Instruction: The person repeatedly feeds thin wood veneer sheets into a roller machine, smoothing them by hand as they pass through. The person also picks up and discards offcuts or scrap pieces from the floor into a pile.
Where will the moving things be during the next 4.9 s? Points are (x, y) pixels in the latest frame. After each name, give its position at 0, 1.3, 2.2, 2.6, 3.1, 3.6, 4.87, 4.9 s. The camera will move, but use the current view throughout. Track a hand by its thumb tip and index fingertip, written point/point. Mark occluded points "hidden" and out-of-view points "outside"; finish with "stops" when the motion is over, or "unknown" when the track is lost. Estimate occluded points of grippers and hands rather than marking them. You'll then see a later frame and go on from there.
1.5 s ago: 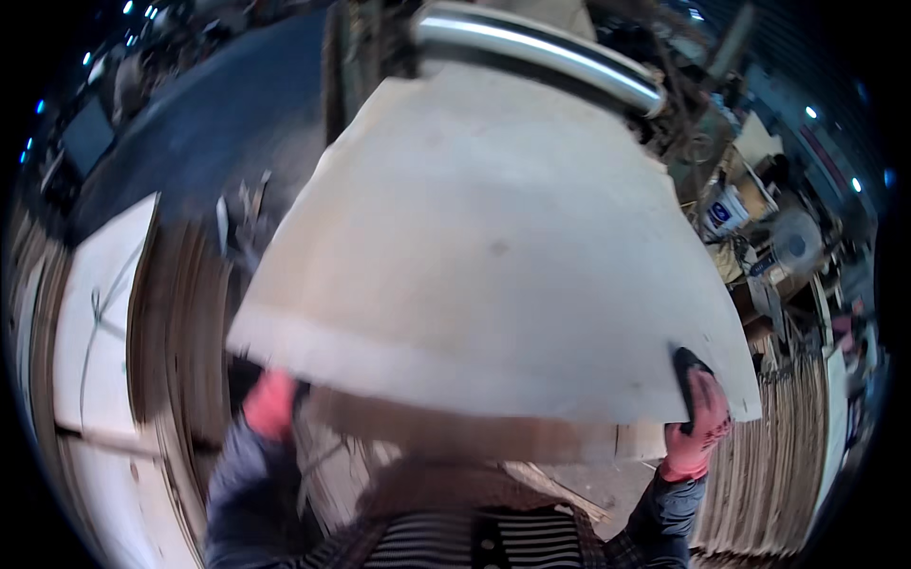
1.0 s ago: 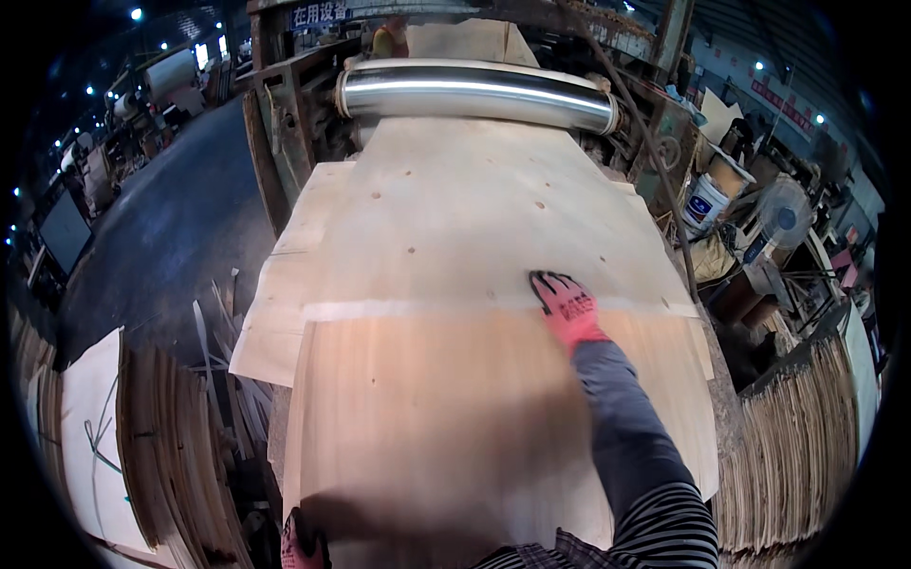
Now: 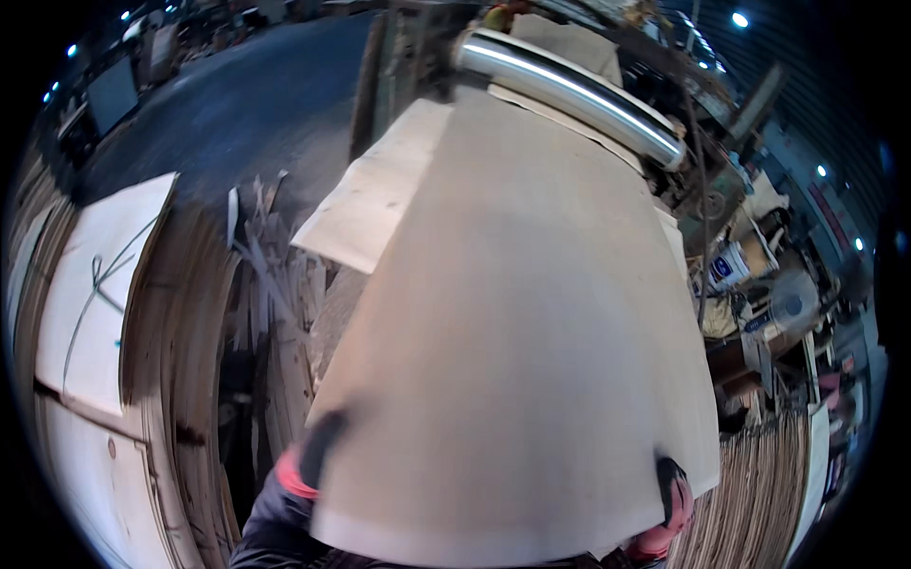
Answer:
plain veneer sheet: (520, 299) (518, 314) (606, 176) (566, 142) hidden hidden hidden hidden
plain veneer sheet: hidden (426, 322) (426, 322) (537, 291) (523, 284) (574, 176) hidden hidden
plain veneer sheet: hidden hidden hidden hidden hidden (518, 339) (589, 227) (594, 220)
left hand: (354, 451)/(351, 411) (499, 488)/(489, 432) (300, 399)/(296, 384) (326, 409)/(341, 397) (315, 393)/(320, 364) (346, 427)/(329, 398) (319, 398)/(302, 373) (319, 405)/(300, 383)
right hand: (638, 502)/(663, 480) (584, 493)/(605, 462) (568, 277)/(588, 255) (528, 483)/(530, 452) (665, 462)/(685, 429) (585, 280)/(592, 255) (606, 397)/(624, 356) (597, 382)/(613, 342)

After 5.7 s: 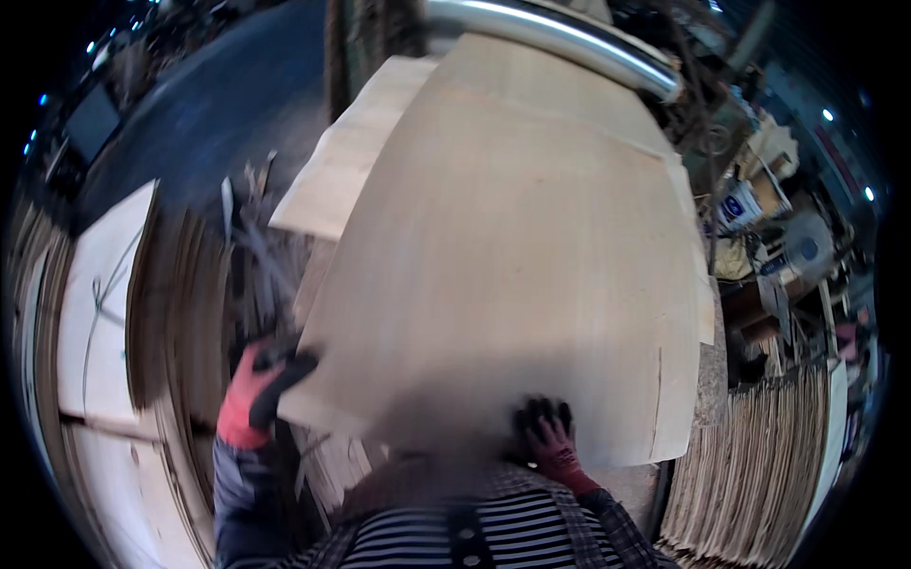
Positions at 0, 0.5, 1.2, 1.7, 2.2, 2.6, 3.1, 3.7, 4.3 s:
plain veneer sheet: (512, 256) (486, 234) (577, 91) (577, 91) hidden hidden hidden hidden hidden
veneer sheet with brown mark: hidden (480, 431) (480, 431) (520, 276) (579, 162) (595, 122) (572, 79) hidden hidden
veneer sheet with orange streaks: hidden hidden hidden hidden (502, 383) (502, 383) (543, 257) (592, 169) (569, 109)
left hand: (301, 368)/(291, 340) (327, 370)/(306, 332) (308, 373)/(293, 348) (307, 302)/(323, 270) (332, 381)/(307, 348) (314, 357)/(305, 328) (321, 338)/(325, 329) (319, 376)/(300, 341) (306, 375)/(296, 349)
right hand: (523, 456)/(527, 422) (659, 418)/(695, 370) (511, 291)/(523, 254) (542, 467)/(557, 430) (630, 355)/(653, 305) (558, 229)/(572, 202) (526, 467)/(524, 438) (656, 363)/(690, 314) (524, 318)/(529, 286)

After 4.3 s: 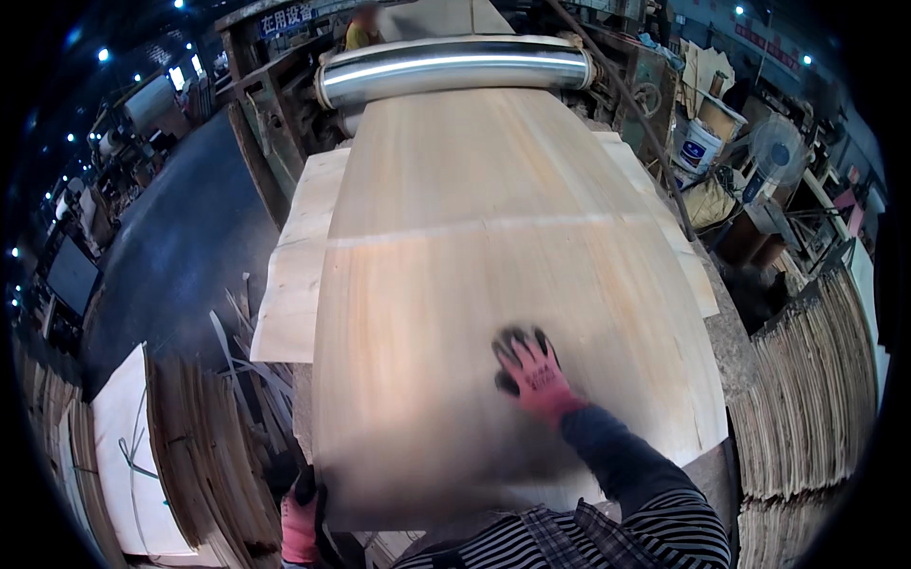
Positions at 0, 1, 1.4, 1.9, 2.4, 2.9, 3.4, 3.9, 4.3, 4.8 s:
plain veneer sheet: (498, 341) (431, 406) (448, 283) (432, 164) (432, 164) hidden hidden hidden hidden hidden
plain veneer sheet: hidden hidden (486, 473) (486, 473) (432, 389) (402, 327) (467, 164) (423, 155) hidden hidden
plain veneer sheet: hidden hidden hidden hidden hidden (473, 486) (473, 486) (462, 368) (356, 416) (468, 180)
left hand: (322, 489)/(308, 468) (304, 473)/(311, 459) (342, 476)/(321, 447) (350, 490)/(323, 461) (298, 457)/(308, 427) (370, 491)/(330, 469) (337, 485)/(312, 466) (313, 480)/(309, 456) (309, 457)/(299, 431) (335, 481)/(311, 465)
right hand: (506, 382)/(501, 350) (566, 523)/(581, 481) (596, 415)/(604, 370) (504, 340)/(508, 305) (588, 491)/(582, 466) (607, 428)/(619, 376) (511, 317)/(515, 288) (552, 516)/(549, 483) (664, 470)/(687, 429) (531, 290)/(532, 257)

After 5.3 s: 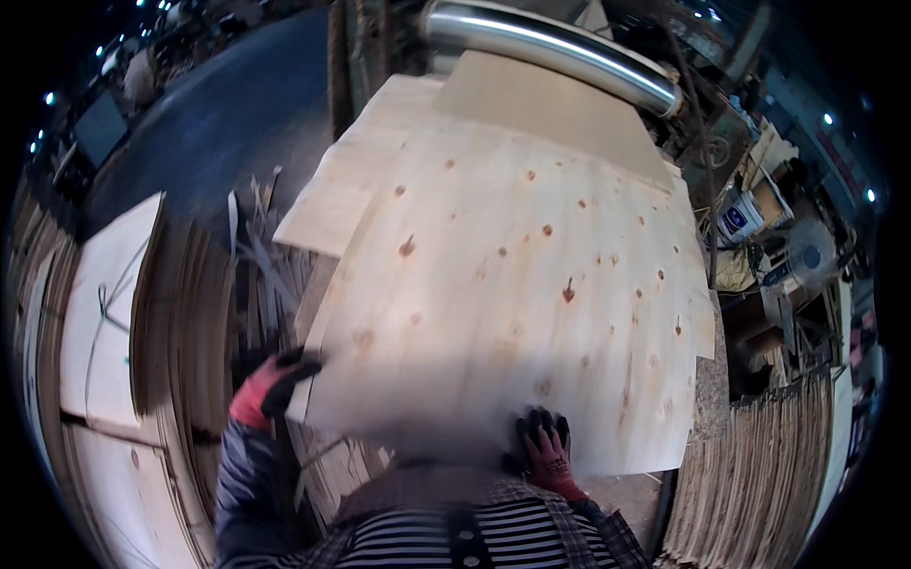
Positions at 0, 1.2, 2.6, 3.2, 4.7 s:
knotty veneer sheet: (512, 277) (558, 150) hidden hidden hidden
left hand: (311, 384)/(319, 364) (315, 312)/(321, 301) (549, 525)/(550, 516) (651, 508)/(641, 517) (675, 481)/(660, 467)
right hand: (517, 465)/(523, 434) (569, 273)/(581, 250) (566, 518)/(575, 497) (649, 503)/(664, 483) (813, 454)/(822, 453)

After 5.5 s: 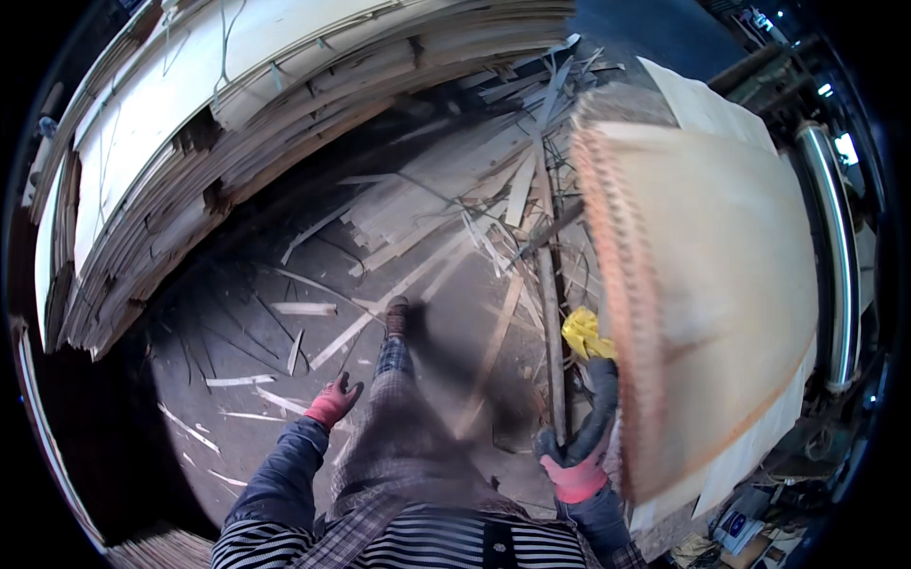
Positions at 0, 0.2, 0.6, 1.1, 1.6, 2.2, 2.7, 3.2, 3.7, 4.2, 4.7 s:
bundle of veneer strips: (427, 185) (427, 185) (427, 185) (427, 185) (429, 176) (423, 188) (395, 210) (460, 138) (781, 181) (772, 261) (756, 252)
left hand: (363, 387)/(345, 374) (354, 297)/(337, 287) (393, 206)/(385, 183) (426, 262)/(422, 248) (404, 219)/(397, 205) (402, 208)/(398, 214) (300, 384)/(297, 375) (328, 341)/(327, 325) (530, 283)/(530, 267) (659, 286)/(690, 254) (647, 348)/(677, 323)
right hand: (536, 434)/(599, 373) (453, 301)/(483, 264) (402, 267)/(417, 252) (429, 205)/(449, 201) (427, 216)/(442, 202) (441, 199)/(443, 208) (427, 247)/(414, 246) (386, 271)/(379, 259) (827, 195)/(816, 196) (703, 314)/(738, 317) (700, 358)/(724, 352)

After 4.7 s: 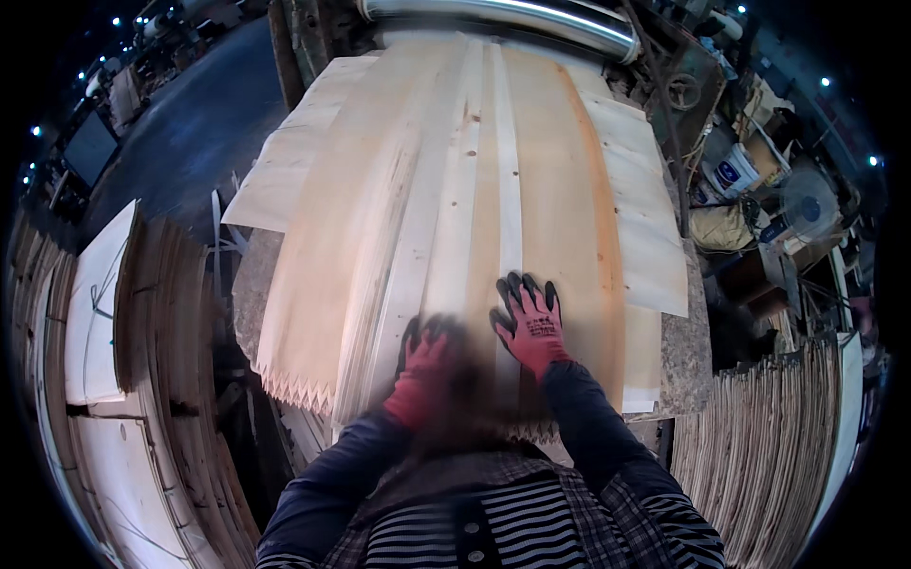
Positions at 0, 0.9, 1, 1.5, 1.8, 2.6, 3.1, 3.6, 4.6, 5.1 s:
bundle of veneer strips: (413, 228) (429, 155) stops
narrow pale veneer strip: (508, 199) (557, 159) (561, 158) stops
narrow veneer strip with knots: (455, 213) (502, 167) (507, 165) (509, 158) (508, 161) (531, 170) (539, 158) stops
narrow pale veneer strip: hidden hidden hidden hidden hidden (488, 146) (527, 143) (512, 128) stops
left hand: (463, 389)/(455, 343) (506, 327)/(501, 292) (512, 311)/(510, 275) (510, 313)/(503, 272) (501, 315)/(487, 273) (502, 312)/(494, 273) (500, 307)/(490, 266) (497, 311)/(488, 270) (500, 308)/(490, 268) (504, 284)/(497, 243)
right hand: (502, 325)/(511, 286) (530, 298)/(545, 267) (538, 283)/(553, 253) (531, 302)/(550, 272) (512, 278)/(529, 241) (522, 279)/(537, 252) (516, 259)/(533, 230) (513, 262)/(534, 230) unknown

